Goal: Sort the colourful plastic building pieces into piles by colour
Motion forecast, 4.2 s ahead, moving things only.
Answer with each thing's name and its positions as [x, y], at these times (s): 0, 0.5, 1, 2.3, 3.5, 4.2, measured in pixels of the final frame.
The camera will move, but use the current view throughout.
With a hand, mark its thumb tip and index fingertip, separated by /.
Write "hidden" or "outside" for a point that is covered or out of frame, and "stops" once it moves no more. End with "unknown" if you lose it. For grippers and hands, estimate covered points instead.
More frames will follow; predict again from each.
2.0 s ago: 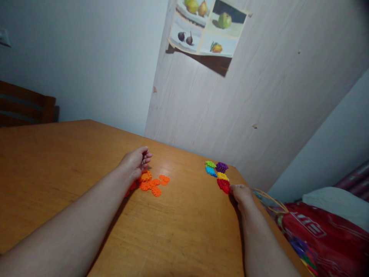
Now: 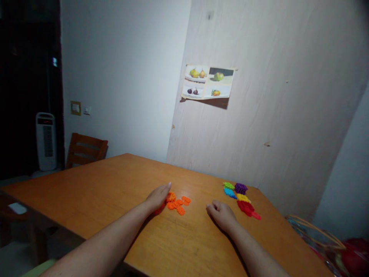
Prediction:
small stack of orange discs: hidden hidden hidden [222, 199] [211, 198] [213, 200]
left hand: [171, 185]/[171, 193] [190, 183]/[192, 193] [179, 177]/[181, 186] [183, 179]/[183, 188] stops
right hand: [209, 206]/[214, 214] [212, 205]/[216, 213] [202, 205]/[205, 208] [233, 200]/[232, 202] [230, 201]/[228, 201] [212, 202]/[216, 200]

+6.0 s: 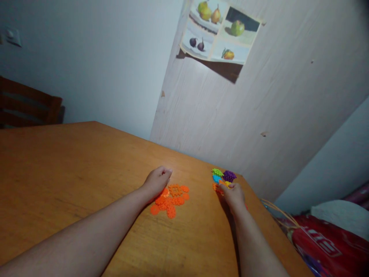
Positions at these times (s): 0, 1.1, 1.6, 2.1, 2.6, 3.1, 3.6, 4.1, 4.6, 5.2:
left hand: [173, 171]/[168, 179] [173, 173]/[169, 179] [173, 173]/[169, 179] [173, 173]/[169, 180] [173, 173]/[169, 180] [173, 174]/[169, 180] [173, 174]/[169, 180] [174, 184]/[173, 184] [172, 190]/[170, 187] [169, 187]/[169, 187]

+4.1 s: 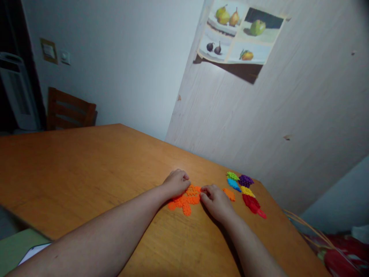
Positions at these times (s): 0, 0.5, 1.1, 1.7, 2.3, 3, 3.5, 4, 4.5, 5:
bunch of orange discs: [193, 192] [191, 191] [191, 190] [189, 189] [190, 190] [192, 185] [198, 185] [217, 188] [231, 191] [231, 193]
right hand: [204, 194]/[202, 192] [195, 195]/[196, 198] [194, 193]/[196, 195] [188, 195]/[191, 196] [192, 194]/[192, 190] [192, 195]/[193, 183] [197, 192]/[198, 178] unknown

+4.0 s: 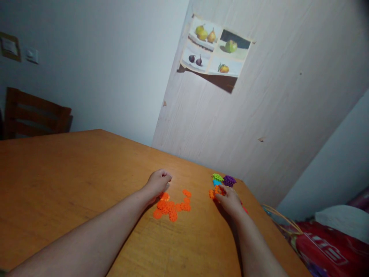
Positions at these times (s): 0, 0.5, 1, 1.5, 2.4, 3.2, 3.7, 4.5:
bunch of orange discs: [202, 191] [217, 192] [217, 194] hidden hidden hidden hidden hidden
left hand: [173, 178]/[169, 179] [175, 179]/[170, 181] [174, 180]/[169, 182] [174, 179]/[169, 181] [173, 193]/[167, 190] [165, 203]/[164, 196] [164, 202]/[164, 194] [163, 200]/[165, 193]

